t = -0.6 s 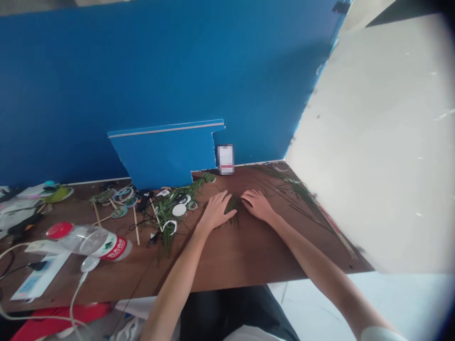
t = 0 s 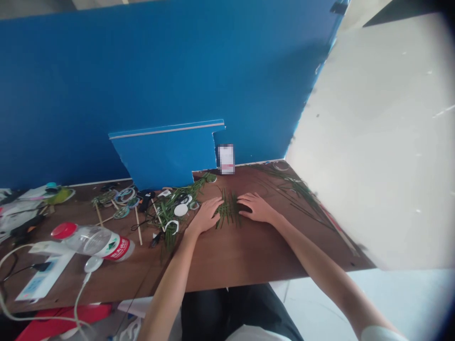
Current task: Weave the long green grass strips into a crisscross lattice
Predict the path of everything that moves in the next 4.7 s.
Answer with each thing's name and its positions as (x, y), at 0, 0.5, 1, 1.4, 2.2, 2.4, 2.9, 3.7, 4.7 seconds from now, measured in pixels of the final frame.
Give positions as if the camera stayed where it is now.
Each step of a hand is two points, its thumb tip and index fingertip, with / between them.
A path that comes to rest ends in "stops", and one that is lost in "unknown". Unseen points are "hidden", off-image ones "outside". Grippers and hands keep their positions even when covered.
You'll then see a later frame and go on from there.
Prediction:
left hand: (217, 214)/(225, 202) (214, 207)/(219, 205) (217, 208)/(219, 207) (216, 209)/(219, 211) (216, 209)/(217, 211) (217, 209)/(217, 210) (217, 208)/(219, 204) (217, 208)/(219, 205) (219, 214)/(218, 213)

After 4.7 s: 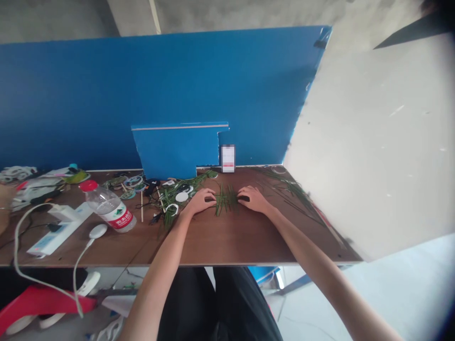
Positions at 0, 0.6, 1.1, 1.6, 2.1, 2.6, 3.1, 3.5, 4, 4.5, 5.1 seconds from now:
left hand: (216, 202)/(216, 202) (216, 200)/(216, 201) (216, 199)/(216, 202) (223, 195)/(224, 196) (225, 201)/(226, 200) (223, 199)/(224, 199) (215, 204)/(216, 203) (215, 202)/(216, 203) (216, 201)/(215, 203) (216, 200)/(215, 202) (222, 202)/(222, 198)

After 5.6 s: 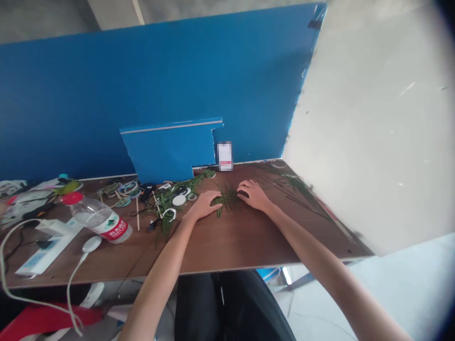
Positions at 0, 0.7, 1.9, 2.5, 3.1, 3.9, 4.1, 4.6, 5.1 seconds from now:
left hand: (222, 205)/(223, 197) (221, 207)/(224, 196) (215, 195)/(215, 190) (205, 192)/(204, 186) (195, 188)/(194, 185) (172, 192)/(169, 194) (170, 194)/(171, 194) (167, 191)/(166, 192) (194, 189)/(197, 188)

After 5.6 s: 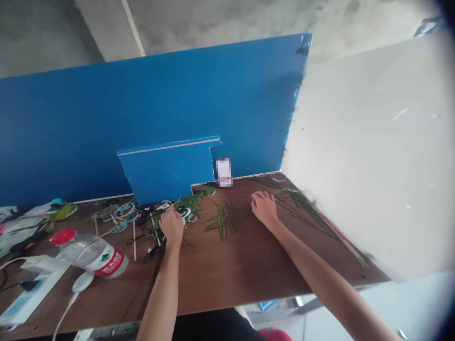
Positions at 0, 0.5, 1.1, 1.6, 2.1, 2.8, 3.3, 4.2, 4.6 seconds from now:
woven green grass lattice: (222, 219) (222, 219) (222, 219) (222, 219) (222, 219) (222, 219) (222, 219) (232, 219) (233, 218)
long green grass strip: hidden hidden hidden (267, 186) (263, 193) (227, 214) (229, 217) (238, 214) (238, 212)
left hand: (176, 212)/(173, 205) (191, 210)/(192, 205) (204, 211)/(207, 207) (205, 212)/(208, 210) (206, 210)/(209, 206) (219, 216)/(220, 217) (224, 218)/(224, 219) (228, 222)/(229, 215) (229, 223)/(231, 215)
right hand: (255, 201)/(251, 197) (285, 193)/(288, 190) (281, 192)/(279, 188) (280, 187)/(277, 183) (267, 176)/(264, 175) (239, 212)/(234, 213) (236, 217)/(232, 216) (246, 209)/(244, 211) (247, 208)/(246, 211)

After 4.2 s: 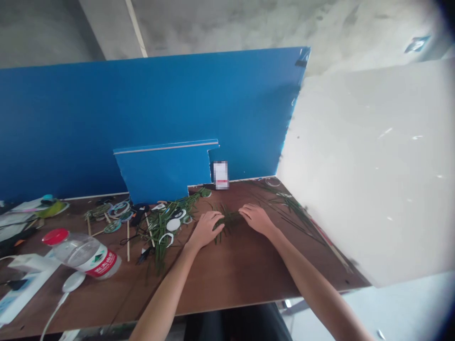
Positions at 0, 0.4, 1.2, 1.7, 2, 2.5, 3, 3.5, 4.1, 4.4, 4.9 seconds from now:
woven green grass lattice: (227, 222) (228, 221) (229, 212) (228, 210) (229, 211) (226, 211) (226, 212) (227, 212) stops
left hand: (223, 224)/(225, 218) (223, 225)/(226, 218) (224, 215)/(226, 210) (231, 221)/(230, 215) (237, 228)/(234, 216) (241, 229)/(236, 216) (240, 222)/(238, 217) (238, 219)/(238, 216) (230, 222)/(231, 214) stops
right hand: (241, 213)/(239, 215) (242, 212)/(241, 214) (246, 207)/(244, 209) (246, 211)/(245, 213) (248, 213)/(248, 216) (249, 216)/(249, 218) (250, 218)/(250, 219) (243, 218)/(242, 220) (245, 216)/(243, 219) (244, 216)/(243, 219) (242, 218)/(242, 219)

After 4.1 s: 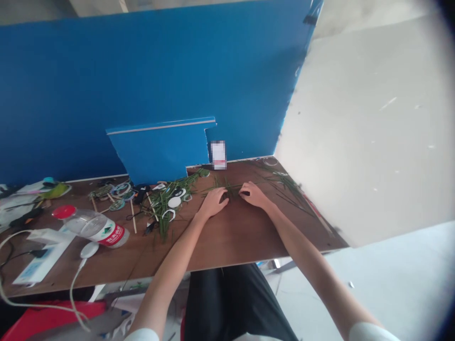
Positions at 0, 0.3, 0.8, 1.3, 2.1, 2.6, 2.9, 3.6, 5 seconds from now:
left hand: (227, 199)/(228, 191) (229, 201)/(229, 194) (228, 200)/(227, 191) (226, 195)/(227, 194) (221, 198)/(223, 193) (225, 201)/(224, 194) (219, 195)/(222, 194) (218, 202)/(221, 197) (217, 201)/(218, 199)

